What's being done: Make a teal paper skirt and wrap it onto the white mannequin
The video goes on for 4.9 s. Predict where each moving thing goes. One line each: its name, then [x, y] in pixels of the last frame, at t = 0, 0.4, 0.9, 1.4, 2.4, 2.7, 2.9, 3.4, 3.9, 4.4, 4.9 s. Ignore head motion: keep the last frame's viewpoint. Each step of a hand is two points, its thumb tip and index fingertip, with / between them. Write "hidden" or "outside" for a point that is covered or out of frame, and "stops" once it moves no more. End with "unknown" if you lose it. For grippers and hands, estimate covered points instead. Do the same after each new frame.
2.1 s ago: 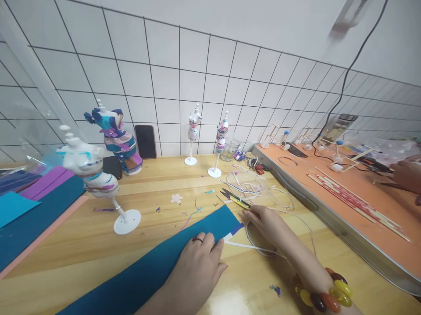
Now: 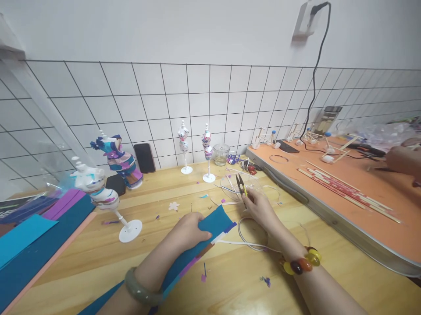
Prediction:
teal paper strip with multicolored edge: [171, 267] [174, 261] [182, 269] [188, 271] [144, 281] [136, 282] [134, 288] [133, 294] [131, 296] stops
yellow and black thread snips: [243, 187] [263, 175] [246, 188] [240, 201] [204, 273] [206, 267] [208, 264] stops
left hand: [210, 235]/[209, 230] [223, 232]/[218, 226] [232, 228]/[228, 229] [233, 229]/[229, 229] [193, 242]/[186, 245] [188, 239]/[182, 244] [189, 241]/[183, 246] [191, 246]/[184, 250] [190, 247]/[183, 249] [190, 248]/[182, 252] [189, 248]/[181, 251]
right hand: [242, 196]/[239, 196] [264, 182]/[261, 178] [248, 188]/[245, 197] [237, 206]/[239, 209] [200, 244]/[196, 274] [203, 247]/[197, 270] [204, 244]/[199, 265] [203, 242]/[199, 263] [202, 242]/[198, 265] [202, 243]/[199, 265] [202, 242]/[197, 262]

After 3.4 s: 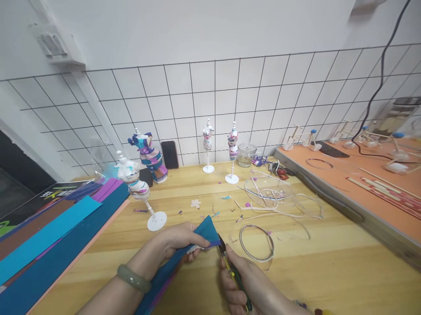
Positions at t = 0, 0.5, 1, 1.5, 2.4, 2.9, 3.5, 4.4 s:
teal paper strip with multicolored edge: [160, 280] [159, 282] [158, 283] [156, 283] [178, 279] [176, 275] [185, 249] [191, 245]
yellow and black thread snips: [230, 267] [230, 266] [230, 267] [229, 265] [264, 211] [278, 202] [246, 224] [224, 256]
left hand: [214, 246]/[206, 249] [213, 247]/[206, 248] [213, 248]/[205, 250] [212, 248]/[204, 250] [205, 279]/[204, 276] [192, 282]/[197, 269] [198, 210]/[196, 205] [199, 218]/[195, 217]
right hand: [226, 244]/[221, 266] [224, 244]/[221, 267] [224, 246]/[221, 268] [224, 244]/[219, 264] [246, 211]/[257, 224] [259, 201]/[262, 208] [228, 231]/[227, 226] [207, 276]/[214, 276]

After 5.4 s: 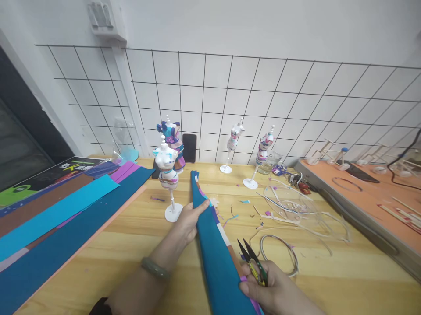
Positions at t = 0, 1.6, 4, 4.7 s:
teal paper strip with multicolored edge: [214, 245] [217, 228] [204, 221] [201, 219]
yellow and black thread snips: [254, 263] [262, 261] [247, 247] [247, 247]
left hand: [212, 200]/[213, 202] [226, 216]/[227, 214] [212, 220]/[212, 212] [212, 216]/[211, 209]

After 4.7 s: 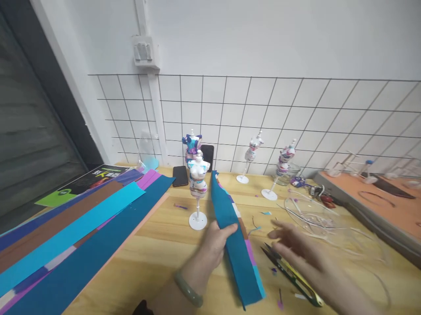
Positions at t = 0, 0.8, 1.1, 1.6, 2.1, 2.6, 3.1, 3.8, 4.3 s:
teal paper strip with multicolored edge: [230, 227] [238, 221] [230, 216] [233, 213] [231, 212] [238, 215] [236, 214] [234, 211] [241, 216]
yellow and black thread snips: [291, 275] [291, 275] [291, 275] [291, 275] [277, 255] [288, 249] [283, 248] [267, 245] [271, 246]
thin roll of tape: [308, 268] [308, 268] [308, 268] [308, 268] [308, 268] [308, 268] hidden hidden [274, 263]
left hand: [241, 224]/[238, 218] [256, 234]/[252, 231] [246, 222]/[244, 220] [254, 239]/[249, 234] [254, 234]/[247, 233] [254, 246]/[247, 236] [254, 247]/[246, 231] [257, 240]/[253, 228] [266, 250]/[264, 234]
right hand: [280, 253]/[274, 237] [255, 254]/[264, 275] [257, 260]/[266, 285] [254, 270]/[263, 293] [288, 264]/[276, 256] [285, 245]/[286, 261] [281, 256]/[273, 246] [265, 255]/[257, 237] [271, 261]/[257, 241]

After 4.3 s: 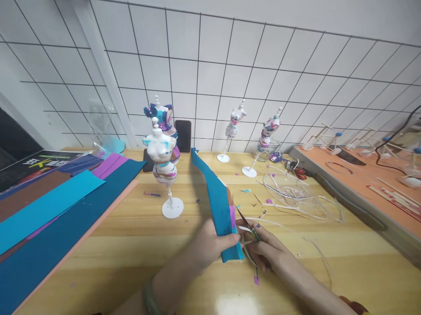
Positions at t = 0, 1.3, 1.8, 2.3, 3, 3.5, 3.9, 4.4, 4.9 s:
teal paper strip with multicolored edge: [219, 201] [209, 194] [209, 195] [204, 193] [212, 199] [211, 197] [208, 197] [217, 200] [219, 202]
yellow and black thread snips: [250, 229] [255, 243] [258, 234] [279, 216] [255, 242] [257, 240] [260, 244] [256, 260] [253, 263]
thin roll of tape: [253, 245] [249, 231] [253, 224] [278, 222] [283, 223] stops
left hand: [245, 237]/[243, 218] [235, 222]/[227, 208] [238, 226]/[230, 210] [232, 220]/[225, 207] [235, 224]/[233, 223] [240, 233]/[240, 228] [239, 235]/[235, 237] [244, 246]/[238, 246] [243, 251]/[238, 241]
right hand: [249, 245]/[236, 224] [252, 252]/[253, 256] [251, 237]/[256, 247] [271, 223]/[271, 219] [236, 247]/[254, 263] [239, 247]/[253, 260] [249, 254]/[244, 263] [259, 255]/[260, 281] [253, 258]/[258, 286]

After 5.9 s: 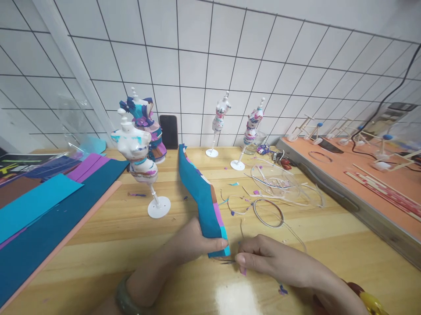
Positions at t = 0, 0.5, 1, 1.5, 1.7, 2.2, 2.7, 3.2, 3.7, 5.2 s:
teal paper strip with multicolored edge: [204, 197] [179, 194] [181, 194] [186, 196] [187, 196] [186, 197] [186, 196] [185, 197] [186, 196] [190, 199]
yellow and black thread snips: [232, 261] [235, 238] [236, 230] [243, 253] [244, 254] [243, 253] [239, 247] [235, 240] [232, 236] [230, 232]
left hand: [229, 245]/[226, 233] [211, 208]/[208, 199] [216, 213]/[203, 188] [222, 221]/[217, 206] [224, 223]/[222, 216] [223, 223]/[221, 218] [223, 223]/[220, 217] [223, 222]/[220, 218] [223, 221]/[221, 219] [219, 220]/[219, 215]
right hand: [237, 258]/[243, 278] [238, 238]/[247, 251] [236, 225]/[238, 244] [232, 229]/[229, 248] stops

